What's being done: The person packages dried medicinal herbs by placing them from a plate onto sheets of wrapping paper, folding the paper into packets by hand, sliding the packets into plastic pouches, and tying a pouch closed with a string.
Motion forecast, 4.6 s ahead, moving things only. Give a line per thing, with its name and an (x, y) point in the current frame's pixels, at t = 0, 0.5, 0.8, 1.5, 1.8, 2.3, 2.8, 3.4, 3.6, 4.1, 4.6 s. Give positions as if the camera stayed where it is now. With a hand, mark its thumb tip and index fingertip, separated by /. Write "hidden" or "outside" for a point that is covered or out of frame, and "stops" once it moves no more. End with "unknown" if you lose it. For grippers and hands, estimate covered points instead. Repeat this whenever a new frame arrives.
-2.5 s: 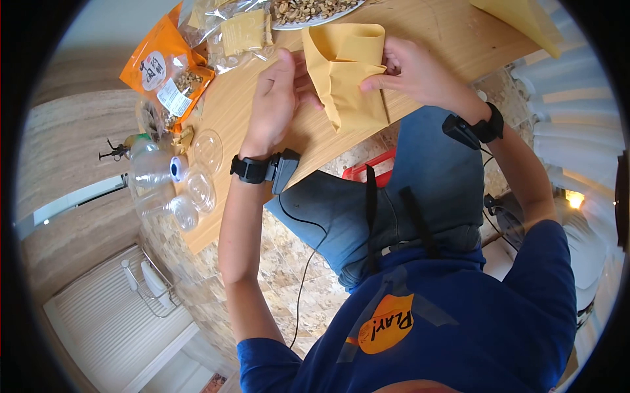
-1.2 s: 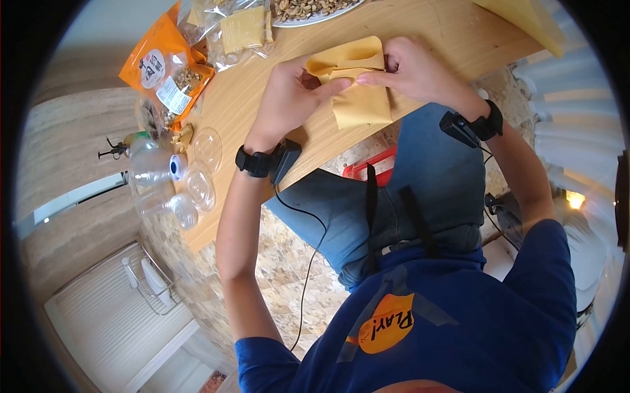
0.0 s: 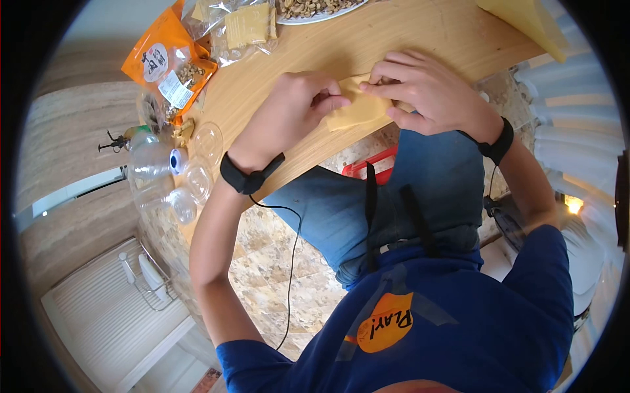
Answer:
folded yellow paper packet: (356, 104) (360, 122) (372, 112) (375, 113) (379, 115) (371, 136) (370, 118) (358, 104) (346, 86) (316, 71) (286, 51)
left hand: (340, 102)/(332, 99) (337, 107)/(338, 86) (369, 99)/(346, 68) (395, 132)/(365, 69) (390, 129)/(379, 81) (360, 142)/(388, 103) (362, 136)/(367, 97) (352, 90)/(348, 74) (349, 92)/(352, 74) (305, 72)/(328, 58) (274, 51)/(290, 35)
right hand: (386, 107)/(379, 91) (358, 93)/(352, 80) (371, 88)/(360, 68) (378, 87)/(379, 71) (384, 88)/(384, 72) (394, 90)/(390, 79) (385, 95)/(387, 83) (378, 109)/(384, 106) (374, 90)/(379, 94) outside outside

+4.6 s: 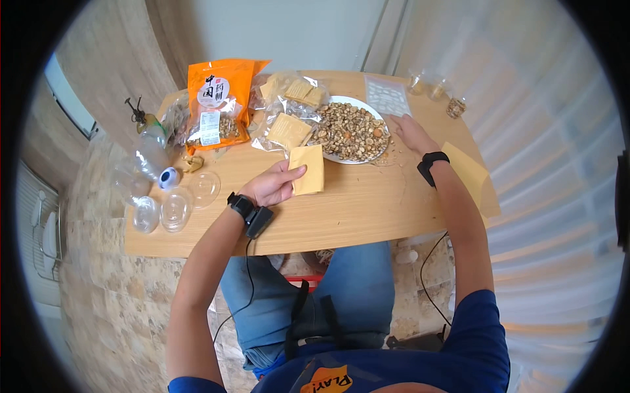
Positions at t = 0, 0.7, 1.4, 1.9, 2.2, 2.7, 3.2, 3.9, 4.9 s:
folded yellow paper packet: (307, 169) (305, 164) (306, 167) (308, 170) (283, 142) (298, 186) (296, 165) (299, 175) (298, 179)
clear printed plastic pouch: (388, 98) (387, 97) (386, 97) (405, 99) (380, 144) (322, 242) (298, 216) (309, 215) (311, 213)
left hand: (303, 165)/(315, 160) (302, 162)/(312, 162) (305, 162)/(314, 162) (307, 164)/(315, 164) (275, 140)/(288, 135) (291, 181)/(307, 177) (291, 160)/(301, 153) (294, 172)/(303, 168) (295, 172)/(305, 168)
right hand: (398, 129)/(395, 120) (395, 121)/(394, 109) (407, 105)/(408, 106) (429, 70)/(434, 74) (366, 183)/(364, 172) (325, 260)/(326, 249) (299, 218)/(303, 194) (364, 250)/(354, 240) (359, 243)/(352, 236)

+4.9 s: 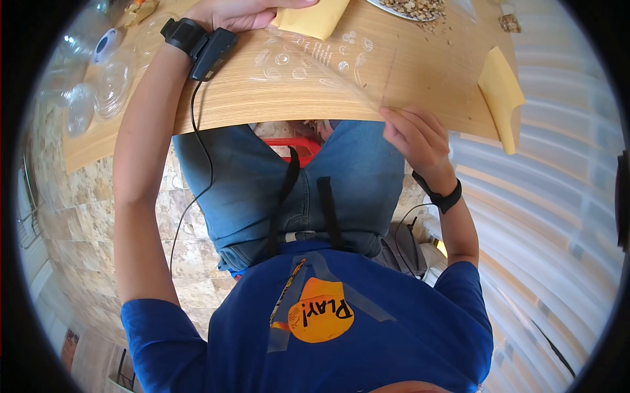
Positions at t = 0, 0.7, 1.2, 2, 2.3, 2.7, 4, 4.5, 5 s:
folded yellow paper packet: (313, 12) (308, 4) outside (324, 23) stops
clear printed plastic pouch: (320, 64) (330, 70) (344, 67) (336, 71) (337, 70) (338, 69) (336, 72) stops
left hand: (312, 1)/outside outside outside (318, 14)/(332, 19) stops
right hand: (390, 122)/(389, 111) (423, 103)/(420, 88) (410, 98)/(407, 88) (401, 109)/(402, 97) (401, 110)/(404, 99) (403, 108)/(405, 101) (394, 111)/(396, 105) (399, 113)/(402, 109) (388, 110)/(387, 102)

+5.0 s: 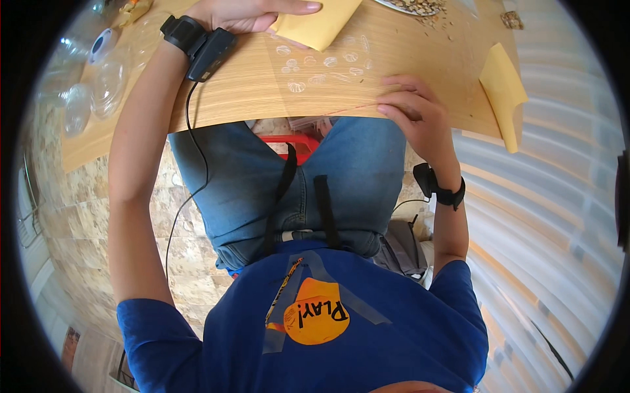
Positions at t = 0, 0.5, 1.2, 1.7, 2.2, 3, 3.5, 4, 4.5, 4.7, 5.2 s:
folded yellow paper packet: (317, 19) (318, 19) (315, 20) (318, 22) (316, 20) (316, 20) (316, 20) (318, 20) (310, 9) (312, 3) outside
left hand: (313, 9)/(328, 12) (315, 8)/(327, 14) (312, 10)/(326, 14) (316, 12)/(329, 16) (317, 10)/(332, 13) (316, 8)/(329, 14) (315, 8)/(330, 13) (319, 8)/(332, 10) outside outside outside
right hand: (386, 107)/(384, 98) (389, 112)/(391, 110) (385, 116)/(386, 110) (375, 127)/(377, 123) (389, 132)/(392, 127) (383, 117)/(386, 111) (386, 115)/(387, 110) (383, 136)/(384, 133) (501, 180)/(499, 178) (519, 146)/(518, 142) (509, 60)/(515, 42)

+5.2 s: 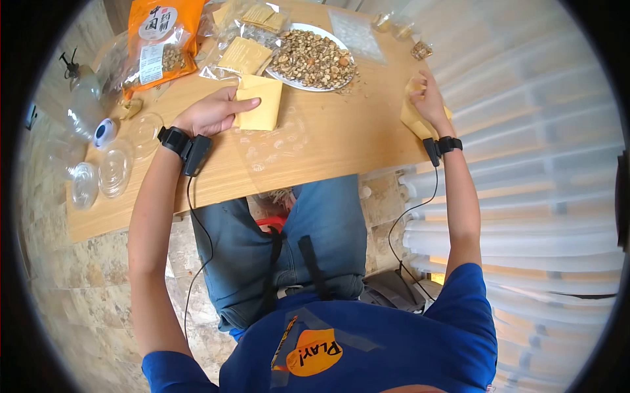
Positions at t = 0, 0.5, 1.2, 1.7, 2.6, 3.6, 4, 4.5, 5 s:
left hand: (258, 97)/(268, 93) (261, 100)/(270, 98) (260, 101)/(269, 98) (260, 100)/(270, 98) (259, 102)/(270, 99) (260, 105)/(273, 102) (258, 105)/(264, 108) (258, 109)/(264, 111) (256, 89)/(263, 78)
right hand: (417, 92)/(418, 74) (424, 99)/(429, 87) (402, 112)/(402, 108) (391, 113)/(394, 103) (404, 117)/(397, 107) (293, 168)/(285, 157) (289, 159)/(285, 154) (305, 161)/(296, 157) (307, 157)/(287, 147)

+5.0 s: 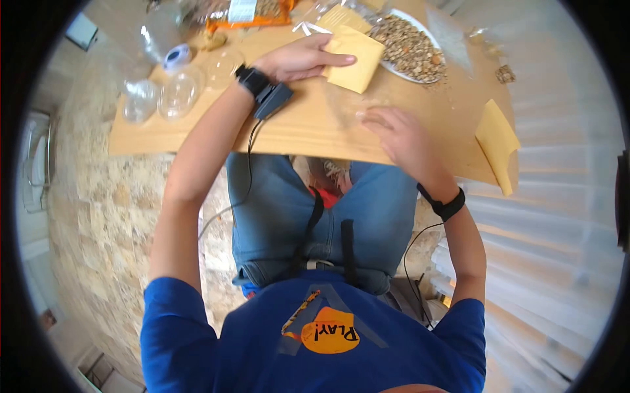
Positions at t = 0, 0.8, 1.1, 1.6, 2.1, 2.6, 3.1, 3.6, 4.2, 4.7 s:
folded yellow paper packet: (353, 60) (340, 155) (322, 145) (325, 155) (318, 145) (339, 119) (362, 114) (357, 120) (339, 111) (328, 117)
clear printed plastic pouch: (356, 110) (355, 89) (355, 89) (355, 96) (352, 107) (344, 109) (354, 114) (345, 116) (325, 110) (321, 116)
left hand: (355, 56)/(362, 48) (349, 166)/(346, 149) (334, 154)/(325, 140) (333, 154)/(326, 135) (326, 141)/(318, 129) (307, 140)/(304, 125) (306, 164)/(309, 145) (308, 159)/(319, 141) (299, 160)/(306, 156) (298, 164)/(300, 161)
right hand: (386, 137)/(370, 120) (355, 139)/(351, 123) (359, 125)/(355, 119) (353, 123)/(356, 118) (339, 141)/(344, 136) (331, 158)/(336, 154) (354, 153)/(357, 148) (357, 135)/(359, 106) (342, 130)/(348, 84) (347, 190)/(335, 167)

